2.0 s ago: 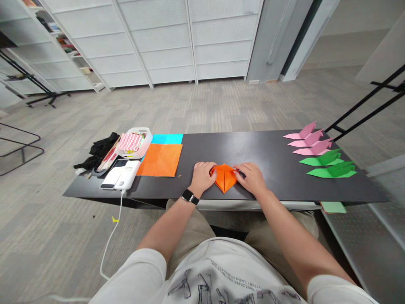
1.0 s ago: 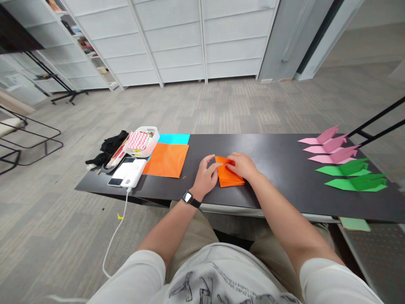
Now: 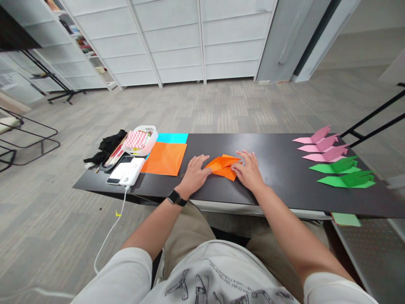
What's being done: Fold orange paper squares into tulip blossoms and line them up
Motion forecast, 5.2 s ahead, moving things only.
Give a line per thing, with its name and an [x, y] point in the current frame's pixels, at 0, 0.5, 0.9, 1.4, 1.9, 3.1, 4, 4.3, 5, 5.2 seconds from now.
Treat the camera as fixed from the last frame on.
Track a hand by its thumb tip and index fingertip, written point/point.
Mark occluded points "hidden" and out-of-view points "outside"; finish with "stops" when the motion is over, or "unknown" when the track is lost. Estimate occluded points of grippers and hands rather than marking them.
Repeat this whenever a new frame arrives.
left hand: [209, 173]/[212, 173] [230, 191]/[237, 183] [230, 192]/[233, 181] [230, 192]/[233, 181] [230, 191]/[233, 182] [236, 190]/[235, 178] [218, 186]/[217, 177] [214, 185]/[214, 175] [218, 167]/[220, 168] [220, 172]/[223, 173]
right hand: [235, 169]/[232, 169] [234, 169]/[232, 169] [239, 172]/[234, 170] [232, 176]/[229, 175] [243, 167]/[241, 168] [236, 173]/[232, 170] [235, 174]/[231, 172] [233, 176]/[230, 172] [236, 166]/[229, 166] [233, 159]/[225, 162]

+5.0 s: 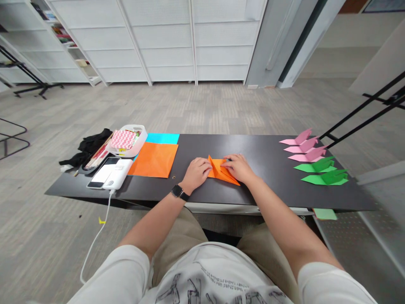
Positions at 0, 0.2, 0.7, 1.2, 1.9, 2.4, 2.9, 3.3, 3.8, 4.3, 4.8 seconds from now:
folded orange paper: [220, 170] [218, 166] [215, 163] [216, 162] [216, 163] [216, 163] [217, 163] [216, 164] [216, 164] [217, 165] [219, 166]
left hand: [210, 169]/[212, 170] [212, 173]/[215, 174] [214, 174]/[218, 174] [216, 176]/[219, 173] [216, 176]/[219, 174] [216, 175]/[219, 173] [217, 175]/[219, 174] [207, 169]/[206, 171] [196, 165]/[198, 164] [201, 168]/[206, 167] [205, 169]/[208, 169]
right hand: [228, 167]/[221, 167] [224, 160]/[216, 163] [232, 169]/[222, 165] [226, 176]/[220, 172] [237, 171]/[231, 170] [247, 167]/[241, 164] [226, 176]/[220, 173] [226, 176]/[220, 173] [226, 176]/[220, 173] [226, 173]/[222, 169] [225, 174]/[223, 170]

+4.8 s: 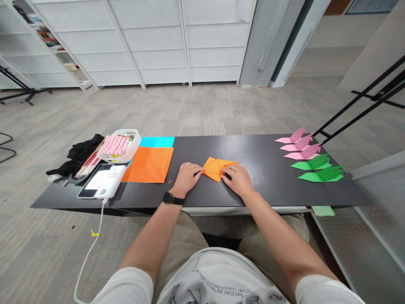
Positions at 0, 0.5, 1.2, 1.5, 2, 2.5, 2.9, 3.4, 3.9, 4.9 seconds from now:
folded orange paper: [216, 168] [214, 169] [215, 158] [215, 161] [215, 163] [215, 165] [214, 165] [213, 165] [213, 165] [216, 163]
left hand: [202, 172]/[205, 172] [201, 170]/[204, 171] [200, 154]/[201, 154] [204, 151]/[204, 150] [210, 162]/[210, 158] [213, 166]/[212, 162] [211, 165]/[215, 164] [213, 166]/[213, 163] [214, 168]/[211, 167] [213, 165]/[215, 164]
right hand: [223, 176]/[221, 172] [228, 175]/[221, 167] [227, 158]/[225, 156] [224, 157]/[223, 149] [220, 163]/[217, 161] [221, 163]/[217, 163] [227, 161]/[220, 158] stops

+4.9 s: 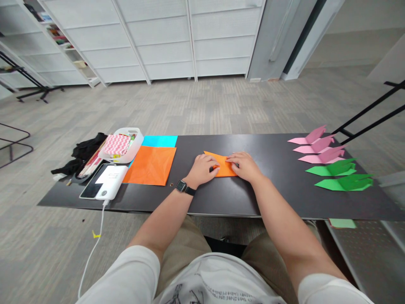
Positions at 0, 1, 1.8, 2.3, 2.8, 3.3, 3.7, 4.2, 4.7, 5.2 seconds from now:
right hand: [233, 164]/[225, 162] [228, 165]/[220, 164] [230, 166]/[230, 166] [228, 164]/[228, 164] [227, 163]/[226, 162] [227, 161]/[227, 158] [235, 156]/[235, 154] [227, 161]/[228, 160] [225, 173]/[226, 161] [228, 165]/[225, 159]

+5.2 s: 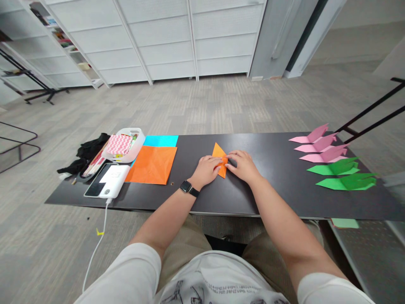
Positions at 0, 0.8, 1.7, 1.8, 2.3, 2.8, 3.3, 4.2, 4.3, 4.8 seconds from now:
left hand: [219, 167]/[224, 163] [207, 162]/[212, 161] [212, 164]/[211, 163] [212, 164]/[211, 164] [211, 163]/[211, 162] [214, 166]/[215, 165] [217, 175]/[216, 165] [213, 166]/[214, 161] [210, 161]/[210, 157] [212, 164]/[214, 161]
right hand: [227, 164]/[225, 159] [228, 166]/[224, 160] [223, 174]/[220, 167] [223, 174]/[220, 167] [222, 173]/[218, 166] [222, 169]/[219, 163] [222, 169]/[219, 163] [222, 169]/[219, 163] [222, 170]/[218, 164] [222, 168]/[220, 159]

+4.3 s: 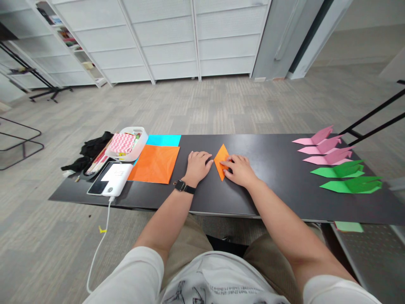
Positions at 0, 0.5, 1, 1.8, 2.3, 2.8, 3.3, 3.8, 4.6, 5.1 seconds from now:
folded orange paper: [221, 161] [220, 165] [220, 166] [221, 167] [223, 176] stops
left hand: [212, 162]/[213, 157] [215, 165]/[217, 161] [215, 165]/[217, 160] [218, 167]/[217, 167] [216, 181]/[220, 180] [220, 190]/[226, 184] [219, 191]/[226, 184] [219, 192]/[227, 185] [216, 190]/[221, 185] [221, 195]/[224, 191]
right hand: [225, 171]/[221, 165] [225, 169]/[223, 159] [227, 165]/[225, 161] [225, 167]/[224, 166] [232, 179]/[226, 176] [233, 185]/[225, 178] [237, 185]/[225, 179] [233, 184]/[229, 177] [235, 184]/[229, 177] [235, 184]/[230, 174]

